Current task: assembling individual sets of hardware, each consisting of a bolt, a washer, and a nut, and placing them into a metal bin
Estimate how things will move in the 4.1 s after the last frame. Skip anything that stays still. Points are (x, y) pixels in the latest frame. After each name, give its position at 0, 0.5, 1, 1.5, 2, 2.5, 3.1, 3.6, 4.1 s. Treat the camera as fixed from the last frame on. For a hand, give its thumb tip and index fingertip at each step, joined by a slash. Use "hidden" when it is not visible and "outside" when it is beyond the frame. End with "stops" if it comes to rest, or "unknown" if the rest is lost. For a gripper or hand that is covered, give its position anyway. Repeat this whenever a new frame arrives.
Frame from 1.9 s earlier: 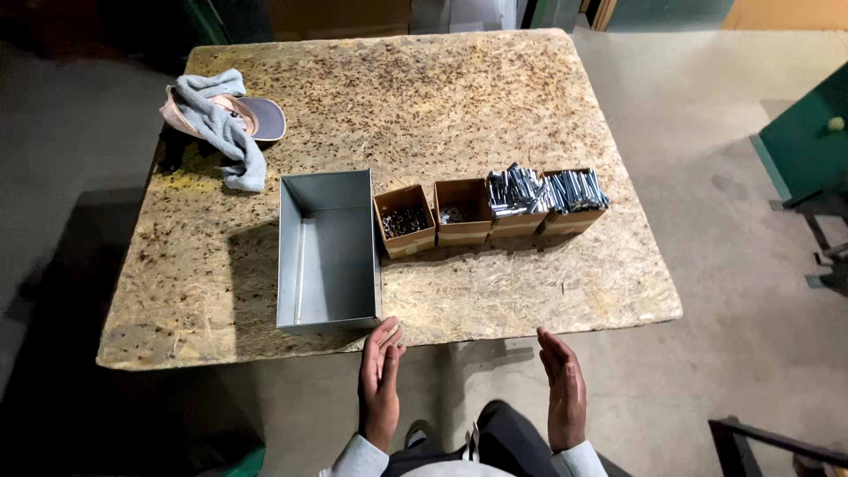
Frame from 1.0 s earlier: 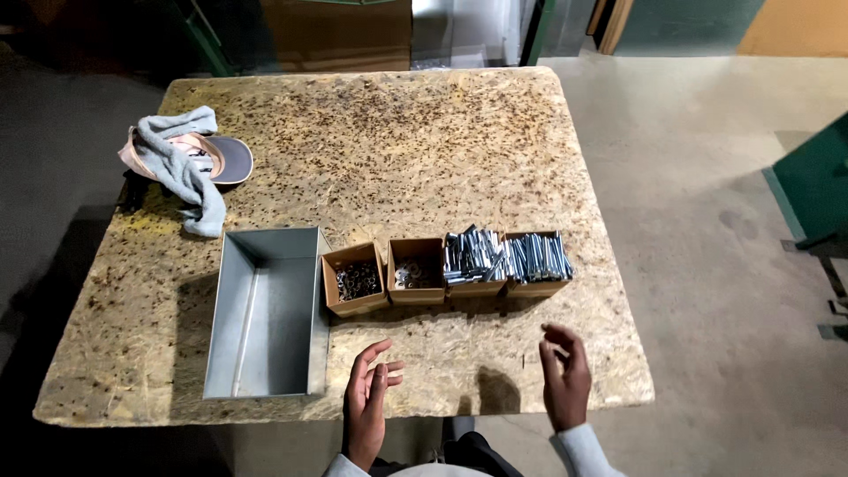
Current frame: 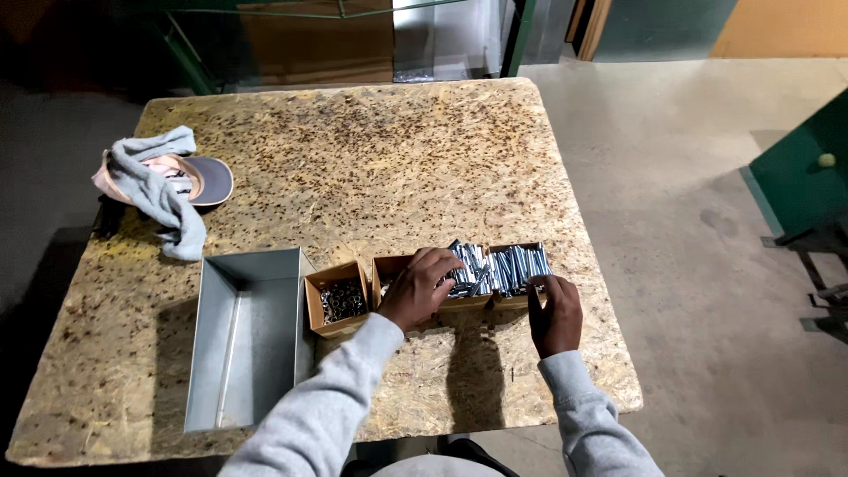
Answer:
steel bolt: hidden (547, 270) (512, 298) (476, 315) (436, 351) (438, 370) (464, 359) (433, 321) (420, 329)
metal anchor sleeve: hidden hidden hidden (430, 296) (420, 353) hidden hidden hidden hidden
flat metal washer: hidden hidden hidden hidden hidden hidden hidden (409, 305) (392, 312)
left hand: (452, 280)/(460, 265) (459, 279)/(461, 275) (457, 283)/(460, 271) (436, 304)/(441, 299) (443, 363)/(440, 343) (410, 279)/(410, 281) (400, 284)/(407, 292) (407, 311)/(411, 300) (388, 324)/(391, 309)
right hand: (529, 288)/(531, 282) (559, 288)/(565, 279) (533, 317)/(540, 308) (503, 330)/(508, 323) (459, 353)/(450, 348) (457, 369)/(447, 367) (478, 361)/(470, 357) (453, 332)/(446, 327) (432, 331)/(423, 327)

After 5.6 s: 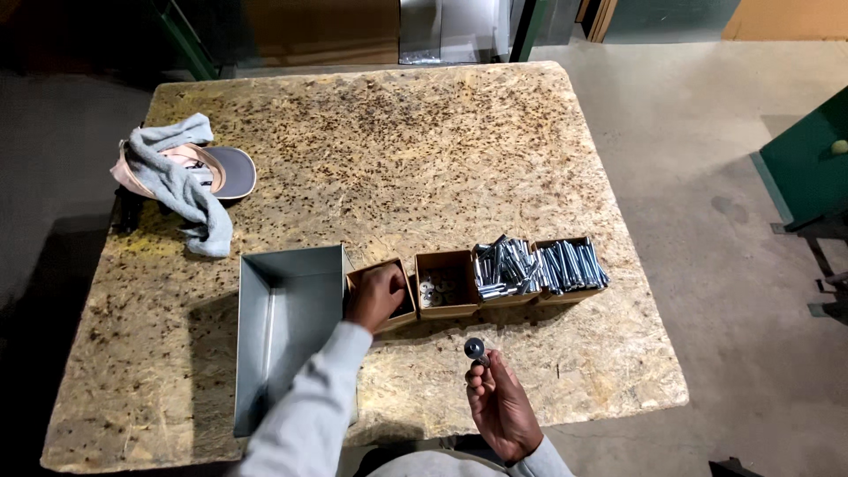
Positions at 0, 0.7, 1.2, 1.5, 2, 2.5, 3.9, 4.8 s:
steel bolt: (477, 355) (456, 365) (443, 374) (438, 377) (432, 380) (420, 395) (369, 390) (298, 336)
small hex nut: hidden (431, 367) (418, 375) (412, 377) hidden hidden hidden hidden
left hand: (395, 293)/(397, 292) (438, 374)/(431, 365) (423, 383)/(422, 370) (414, 386)/(413, 373) (399, 401)/(404, 383) (386, 400)/(389, 396) (341, 393)/(348, 370) (309, 327)/(306, 317)
right hand: (495, 358)/(487, 355) (475, 362)/(462, 359) (464, 372)/(457, 369) (456, 378)/(450, 375) (447, 383)/(441, 380) (442, 387)/(434, 387) (382, 394)/(387, 428) (556, 315)/(558, 313)

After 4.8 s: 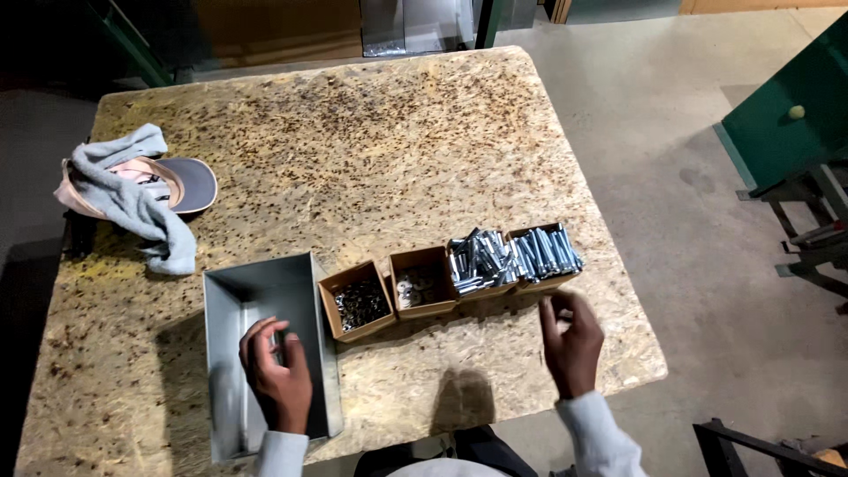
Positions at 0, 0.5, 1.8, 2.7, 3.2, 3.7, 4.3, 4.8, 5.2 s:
steel bolt: hidden hidden (511, 339) (505, 348) (510, 351) (502, 354) (487, 341) (475, 348) (466, 353)
metal anchor sleeve: hidden (470, 286) (466, 315) hidden hidden hidden hidden hidden hidden
flat metal washer: hidden hidden hidden hidden hidden hidden (468, 329) (462, 343) (456, 341)
left hand: (290, 337)/(285, 327) (465, 302)/(466, 283) (449, 312)/(443, 300) (434, 281)/(432, 275) (417, 291)/(427, 293) (416, 287)/(423, 290) (466, 327)/(466, 312) (457, 354)/(459, 343) (399, 319)/(399, 305)
right hand: (538, 301)/(540, 299) (545, 269)/(551, 263) (530, 355)/(530, 349) (522, 355)/(508, 348) (527, 359)/(513, 353) (523, 360)/(509, 356) (511, 354)/(499, 345) (494, 356)/(482, 347) (480, 362)/(470, 353)

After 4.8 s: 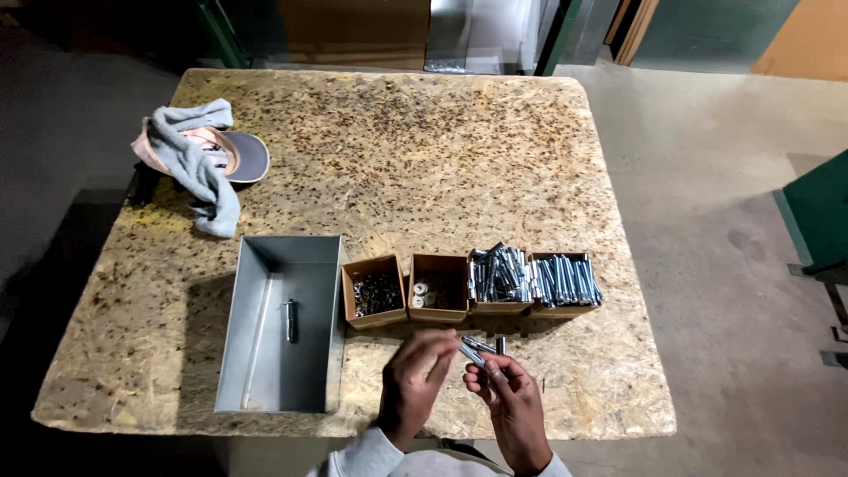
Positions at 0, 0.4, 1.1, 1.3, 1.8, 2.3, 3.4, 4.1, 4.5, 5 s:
steel bolt: (473, 355) (464, 359) (468, 358) (467, 356) (440, 356) (424, 362) (428, 351) (405, 345) (395, 348) (375, 354)
flat metal washer: (458, 342) (456, 345) (460, 345) (459, 342) (430, 345) hidden hidden hidden hidden hidden
left hand: (452, 352)/(455, 341) (404, 308)/(407, 297) (384, 286)/(391, 287) (386, 289)/(390, 290) (411, 345)/(415, 333) (408, 353)/(414, 348) (408, 347)/(415, 323) (383, 346)/(383, 330) (372, 347)/(373, 332) (352, 352)/(353, 335)
right hand: (489, 366)/(480, 356) (475, 370)/(467, 360) (481, 369)/(471, 364) (479, 367)/(469, 361) (456, 364)/(447, 358) (444, 370)/(434, 364) (450, 353)/(445, 348) (433, 346)/(426, 340) (425, 345)/(420, 373) (400, 364)/(399, 359)

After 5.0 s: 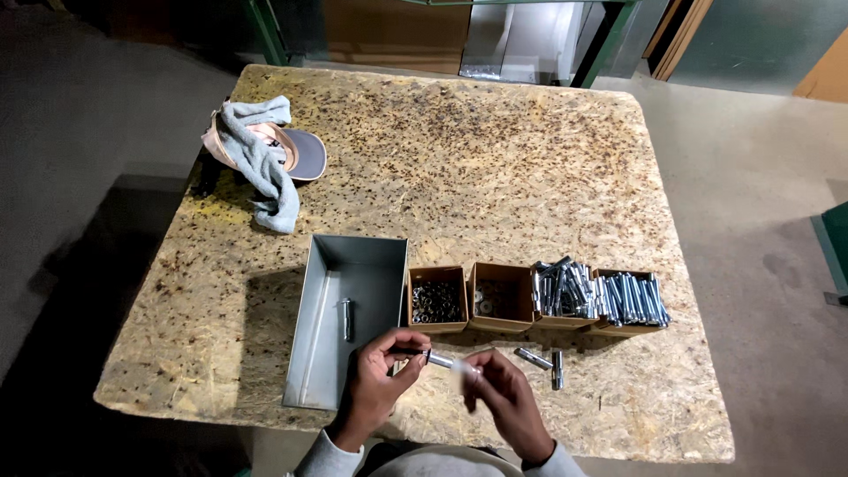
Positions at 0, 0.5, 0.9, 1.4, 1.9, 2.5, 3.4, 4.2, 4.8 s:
steel bolt: (448, 363) (436, 369) (419, 381) (396, 383) (350, 309) (375, 320) stops
steel bolt: hidden hidden hidden hidden hidden hidden (681, 319) (605, 372) (602, 376)
metal anchor sleeve: (533, 358) (533, 358) (533, 358) (533, 358) (533, 358) (533, 358) (534, 355) (560, 367) (542, 383)
left hand: (425, 360)/(427, 342) (414, 364)/(415, 346) (399, 373)/(402, 353) (391, 382)/(395, 360) (355, 314)/(356, 299) (473, 338)/(478, 336) (521, 360)/(527, 354) (551, 372)/(555, 363) (545, 379)/(555, 346)
right hand: (468, 374)/(466, 368) (453, 372)/(446, 371) (432, 373)/(421, 389) (408, 383)/(396, 402) (475, 381)/(463, 383) (650, 319)/(661, 312) (693, 336)/(701, 331) (639, 386)/(640, 381) (638, 386)/(645, 381)

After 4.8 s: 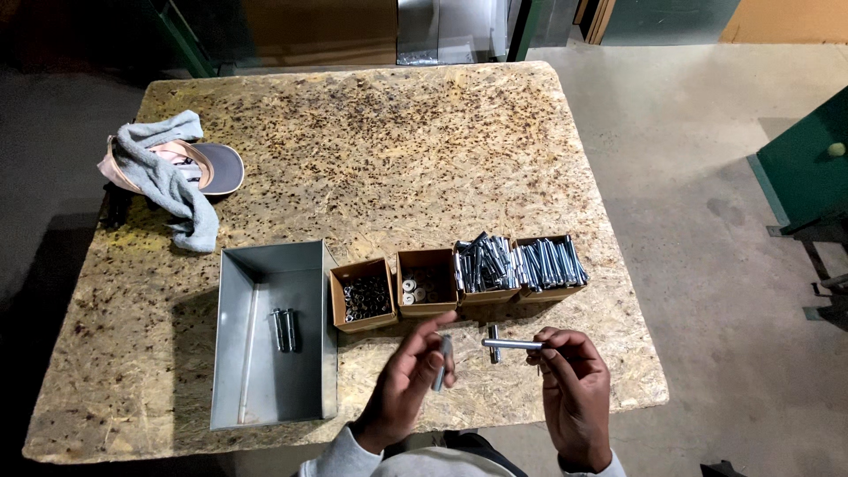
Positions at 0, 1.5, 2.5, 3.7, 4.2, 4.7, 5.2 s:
steel bolt: (513, 344) (474, 400) (467, 403) (470, 374) (464, 359) (458, 348) (470, 347)
left hand: (437, 359)/(453, 325) (426, 282)/(436, 275) (434, 286)/(440, 293) (444, 293)/(448, 291) (452, 354)/(455, 348) (440, 354)/(440, 334) (363, 283)/(371, 291)
right hand: (545, 349)/(551, 342) (490, 390)/(470, 394) (482, 396)/(467, 398) (487, 381)/(474, 376) (472, 366)/(466, 358) (470, 354)/(459, 347) (480, 350)/(474, 354)

